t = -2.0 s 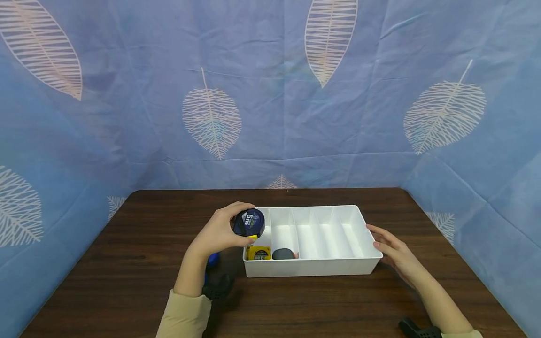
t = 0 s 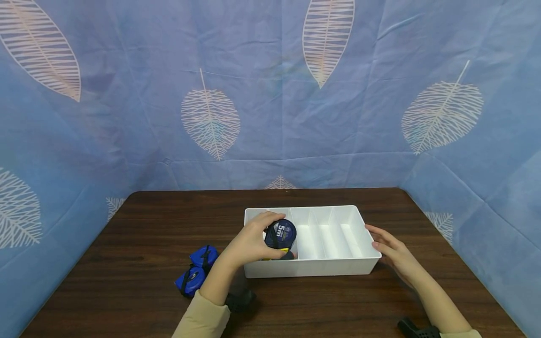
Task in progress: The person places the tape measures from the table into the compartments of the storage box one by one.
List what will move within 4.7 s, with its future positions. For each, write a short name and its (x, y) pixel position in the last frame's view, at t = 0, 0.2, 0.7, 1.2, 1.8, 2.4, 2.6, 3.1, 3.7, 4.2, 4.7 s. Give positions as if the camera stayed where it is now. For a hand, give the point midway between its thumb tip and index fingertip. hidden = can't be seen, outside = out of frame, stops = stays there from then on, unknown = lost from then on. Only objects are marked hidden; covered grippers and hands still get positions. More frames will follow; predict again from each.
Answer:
navy tape measure: (281, 235) (284, 236) (291, 237) (296, 239) (302, 239) (306, 242) (308, 243) (307, 245) (306, 247) (306, 248) (306, 252)
left hand: (293, 234) (296, 235) (302, 236) (306, 238) (312, 240) (317, 241) (319, 244) (322, 246) (325, 248) (326, 251) (324, 255)

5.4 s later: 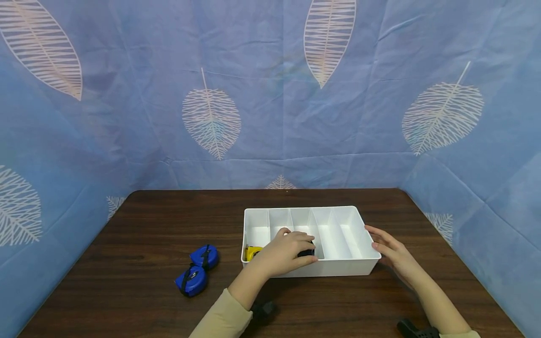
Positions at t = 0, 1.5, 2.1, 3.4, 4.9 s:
left hand: (323, 255) (315, 249) (311, 249) (282, 250) (244, 251)

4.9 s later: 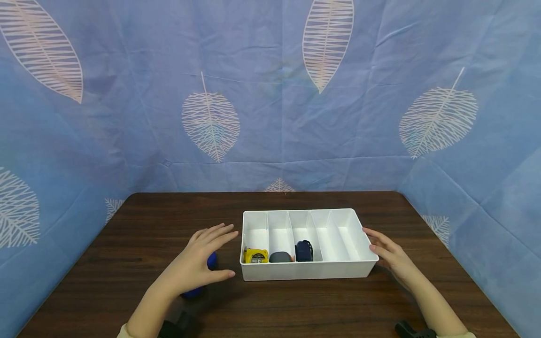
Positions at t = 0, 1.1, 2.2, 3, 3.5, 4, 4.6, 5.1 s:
left hand: (243, 253) (224, 250) (209, 258) (203, 273) (201, 280) (200, 282) stops

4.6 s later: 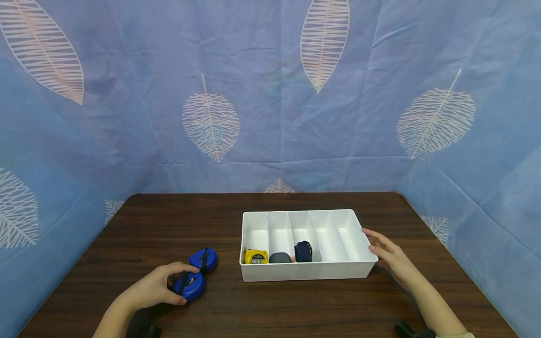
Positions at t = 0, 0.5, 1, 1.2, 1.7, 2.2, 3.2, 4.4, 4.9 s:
blue tape measure with black strap: (190, 286) (189, 288) (189, 288) (190, 287) (190, 284) (190, 276) (193, 269) (198, 259) (207, 254)
left hand: (200, 284) (199, 287) (200, 286) (199, 286) (200, 282) (202, 275) (206, 267) (213, 259) (222, 254)

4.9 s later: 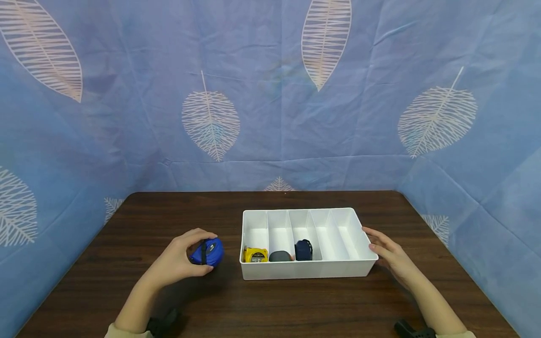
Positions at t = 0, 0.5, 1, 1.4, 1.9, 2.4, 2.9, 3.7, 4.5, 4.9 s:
blue tape measure with black strap: (207, 253) (215, 249) (222, 243) (231, 239) (241, 236) (248, 234) (260, 233) (279, 232) (298, 234) (305, 234)
left hand: (222, 253) (230, 249) (238, 245) (245, 240) (254, 238) (261, 236) (274, 234) (292, 233) (312, 235) (318, 235)

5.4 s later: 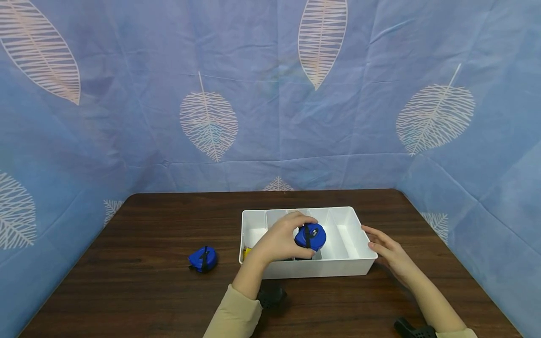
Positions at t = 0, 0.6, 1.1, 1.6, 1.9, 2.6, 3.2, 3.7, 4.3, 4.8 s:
blue tape measure with black strap: (310, 237) (319, 242) (325, 245) (326, 244) (328, 245) (328, 247) (330, 252) stops
left hand: (323, 238) (332, 244) (336, 245) (337, 244) (339, 244) (342, 247) (338, 252) stops

